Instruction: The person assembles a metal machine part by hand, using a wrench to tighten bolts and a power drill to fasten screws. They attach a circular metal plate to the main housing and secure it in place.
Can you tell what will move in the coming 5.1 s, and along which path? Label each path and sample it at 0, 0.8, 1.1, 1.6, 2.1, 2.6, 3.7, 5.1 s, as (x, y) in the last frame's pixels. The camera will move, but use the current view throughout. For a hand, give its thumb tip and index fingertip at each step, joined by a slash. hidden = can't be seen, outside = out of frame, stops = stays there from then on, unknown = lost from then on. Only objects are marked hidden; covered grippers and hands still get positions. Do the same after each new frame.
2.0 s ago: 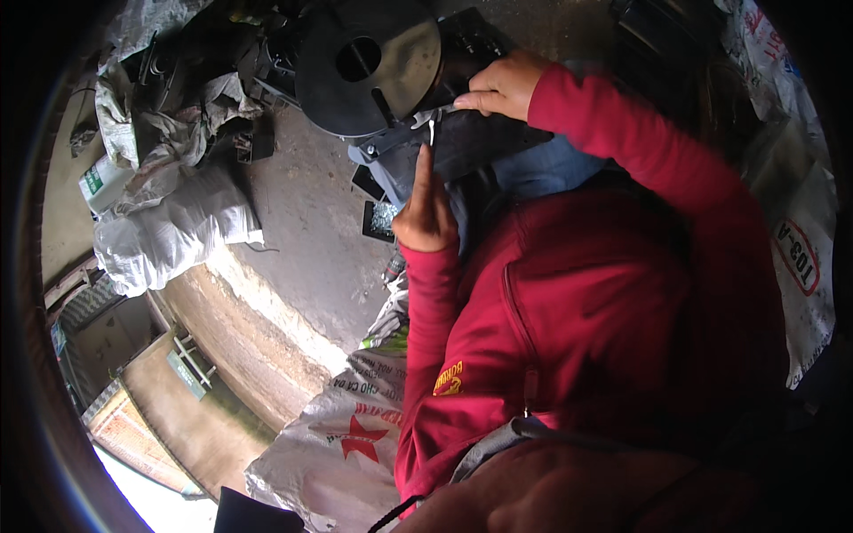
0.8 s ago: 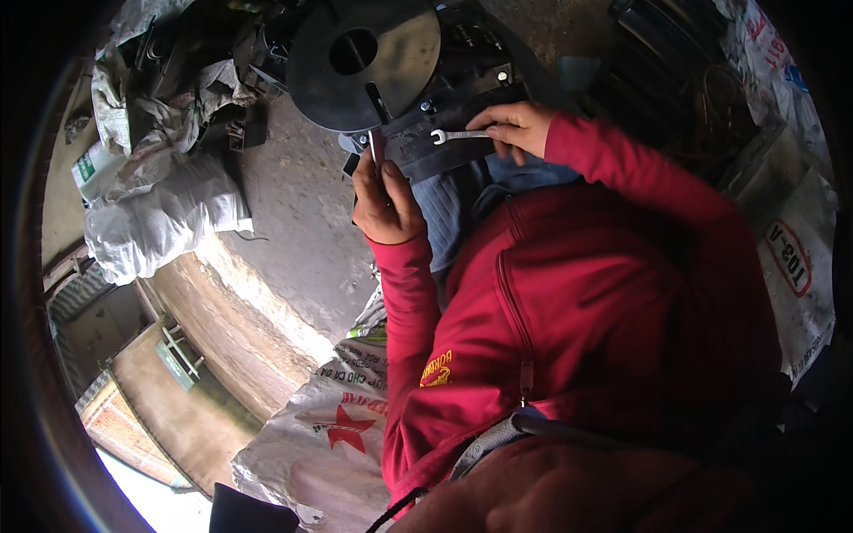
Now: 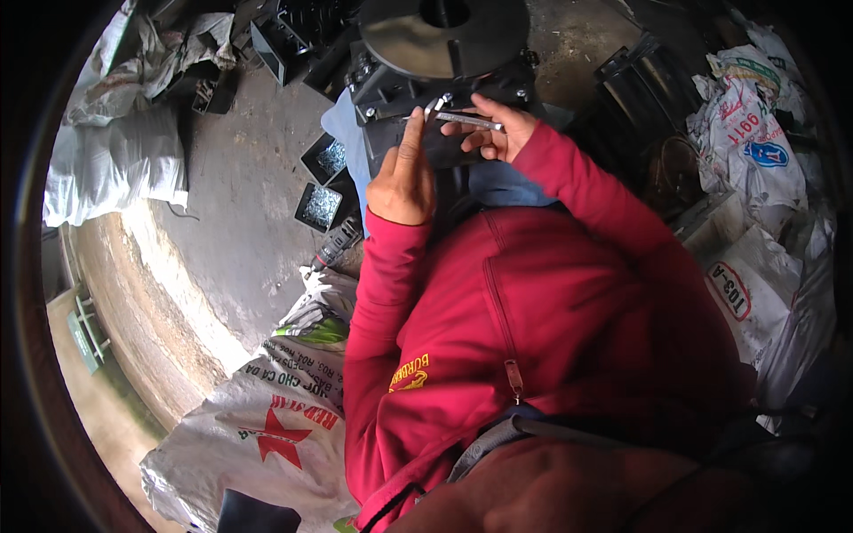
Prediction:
black machine housing with circular plate: (443, 64) (443, 64) (443, 64) (443, 64) (443, 64) (412, 50) outside (437, 15)
silver wrench: (426, 117) (427, 102) (425, 96) (432, 103) (448, 184) (413, 185) (266, 126) (427, 37)
silver combination wrench: (467, 120) (454, 119) (456, 116) (460, 121) (461, 162) (461, 202) stops
left hand: (411, 155)/(409, 115) (408, 144)/(426, 97) (408, 135)/(424, 89) (434, 109)/(426, 99) (451, 191)/(439, 177) (411, 193)/(406, 181) (274, 123)/(272, 95) (427, 64)/(435, 16)
right hand: (476, 96)/(450, 115) (462, 96)/(440, 115) (464, 93)/(440, 108) (464, 95)/(441, 111) (489, 155)/(482, 149) (475, 83)/outside outside (491, 46)/outside

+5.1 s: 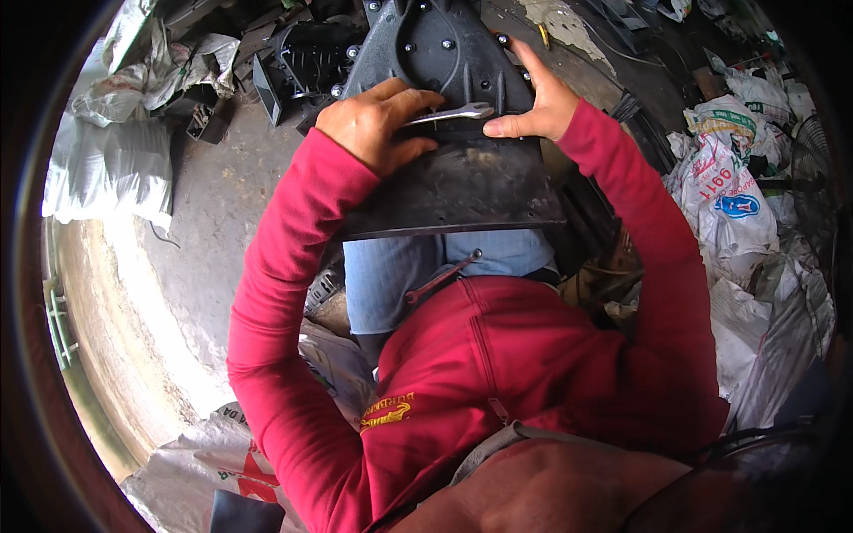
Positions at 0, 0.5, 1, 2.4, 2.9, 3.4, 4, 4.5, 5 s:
black machine housing with circular plate: (443, 100) (442, 124) (445, 158) stops
silver wrench: (429, 119) (435, 172) (408, 204) (357, 233) (381, 229) (387, 228) (403, 206) (409, 207) (386, 212)
silver combination wrench: (444, 276) (444, 276) (444, 276) (486, 208) (474, 195) (477, 188) (475, 199) (465, 214) (433, 244)
left hand: (426, 145)/(439, 99) (427, 176)/(434, 139) (391, 230)/(408, 197) (361, 242)/(367, 223) (384, 239)/(391, 224) (389, 237)/(397, 223) (408, 217)/(403, 192) (414, 212)/(416, 190) (396, 217)/(401, 197)
right hand: (487, 133)/(495, 39) (484, 163)/(491, 58) (477, 189)/(490, 107) (502, 218)/(492, 232) (486, 194)/(480, 212) (493, 187)/(485, 200) (492, 199)/(478, 213) (477, 223)/(459, 232) (432, 247)/(410, 264)

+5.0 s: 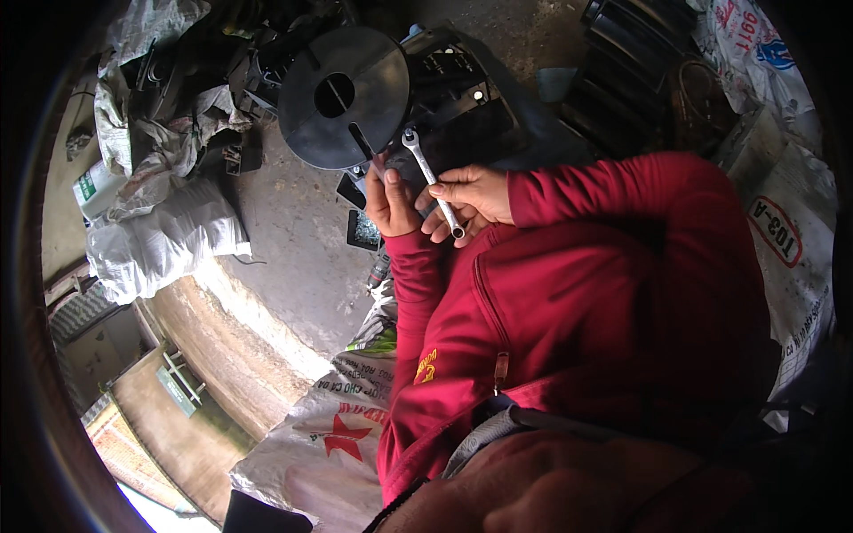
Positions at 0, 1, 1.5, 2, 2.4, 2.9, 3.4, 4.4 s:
silver wrench: (381, 172) (393, 211) (412, 187) (437, 172) (447, 158) (455, 158) stops
silver combination wrench: (433, 183) (421, 186) (423, 169) (444, 171) (454, 161) (462, 164) stops
left hand: (390, 173)/(391, 153) (400, 215)/(409, 200) (423, 193)/(430, 180) (446, 180)/(456, 173) (457, 167)/(466, 159) (465, 165)/(475, 158) (470, 164)/(477, 153) (462, 166)/(470, 147)
right hand: (432, 186)/(423, 208) (435, 142)/(415, 126) (436, 143)/(401, 121) (454, 130)/(403, 117) (464, 132)/(406, 119) (453, 138)/(415, 122) stops

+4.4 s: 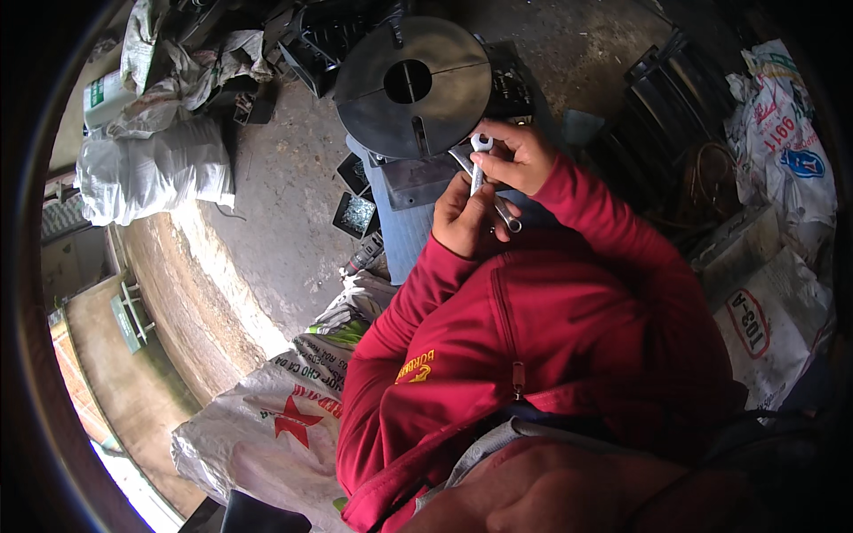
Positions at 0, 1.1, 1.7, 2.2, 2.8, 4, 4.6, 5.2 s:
black machine housing with circular plate: (429, 109) (447, 106) stops
silver wrench: (477, 175) (424, 194) (409, 189) (423, 160) (433, 146) hidden (432, 158) (444, 146)
silver combination wrench: (486, 189) (438, 211) (484, 143) (484, 137) (478, 131) (478, 128) (484, 132) (485, 132)
left hand: (481, 189)/(493, 171) (433, 205)/(449, 203) (409, 210)/(399, 180) (409, 192)/(420, 153) (419, 177)/(430, 141) (424, 185)/(434, 153) (423, 194)/(431, 158) (427, 187)/(435, 150)
right hand: (477, 161)/(454, 131) (469, 195)/(452, 192) (497, 141)/(489, 157) (491, 136)/(506, 154) (485, 131)/(497, 142) (489, 132)/(509, 146) (492, 131)/(513, 145) (491, 135)/(516, 148)

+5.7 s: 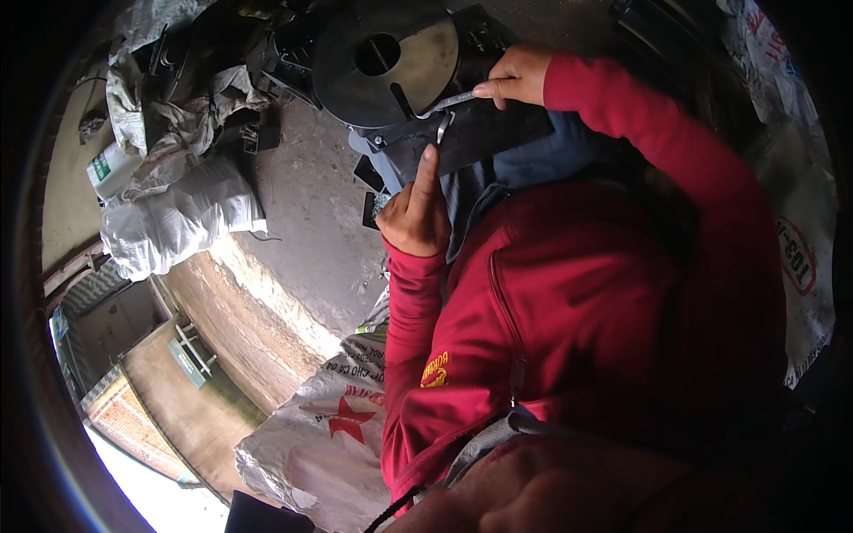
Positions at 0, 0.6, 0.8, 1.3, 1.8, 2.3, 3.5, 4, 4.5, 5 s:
silver wrench: (439, 139) (422, 128) (428, 142) (417, 132) (437, 129) (438, 167) (417, 143) (426, 139) (403, 166) (421, 165)
silver combination wrench: (461, 97) (460, 100) (465, 100) (460, 104) (464, 98) (466, 104) (494, 152) (490, 150) (489, 153) (478, 141)
left hand: (417, 184)/(414, 150) (427, 167)/(415, 132) (421, 183)/(409, 152) (423, 178)/(417, 148) (433, 187)/(427, 149) (424, 187)/(412, 157) (418, 179)/(409, 146) (423, 183)/(413, 152) (404, 185)/(392, 159) (426, 184)/(438, 172)
right hand: (472, 102)/(505, 109) (471, 103)/(506, 110) (475, 98)/(507, 106) (471, 99)/(504, 106) (475, 104)/(512, 113) (474, 106)/(512, 113) (504, 145)/(529, 161) (496, 144)/(520, 158) (499, 147)/(517, 159) (493, 136)/(498, 132)

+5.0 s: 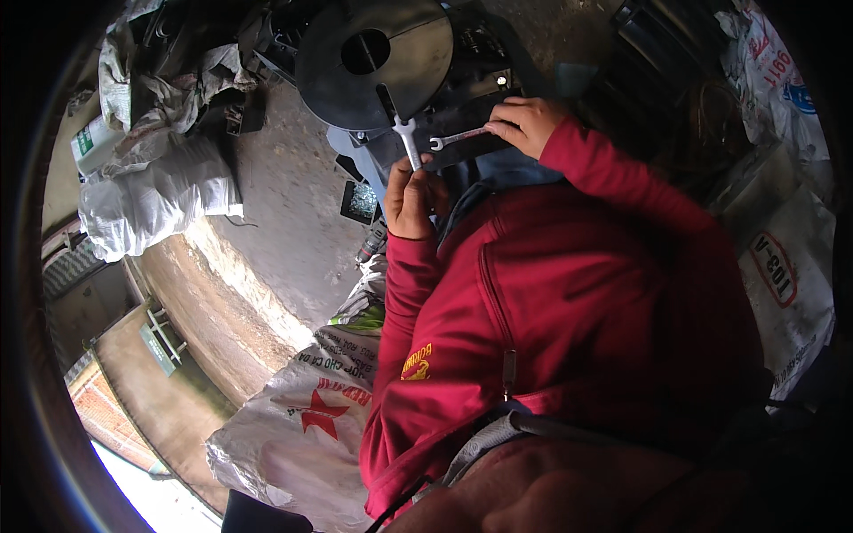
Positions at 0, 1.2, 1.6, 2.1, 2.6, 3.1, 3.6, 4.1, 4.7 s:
silver wrench: (412, 151) (408, 157) (413, 155) (414, 153) (406, 141) (407, 134) (399, 129) hidden hidden
silver combination wrench: (471, 133) (472, 96) (477, 96) (470, 96) (474, 96) (476, 101) (474, 100) (463, 103) (461, 101)
left hand: (415, 171)/(429, 160) (409, 168)/(425, 162) (414, 168)/(427, 157) (413, 169)/(425, 151) (411, 163)/(393, 130) (414, 164)/(398, 129) (398, 167)/(388, 127) (401, 162)/(397, 122) (403, 161)/(401, 122)
right hand: (487, 129)/(492, 126) (497, 90)/(502, 100) (506, 92)/(508, 101) (495, 89)/(500, 98) (496, 92)/(500, 100) (497, 96)/(500, 101) (494, 94)/(498, 102) (472, 98)/(484, 107) (470, 97)/(487, 107)

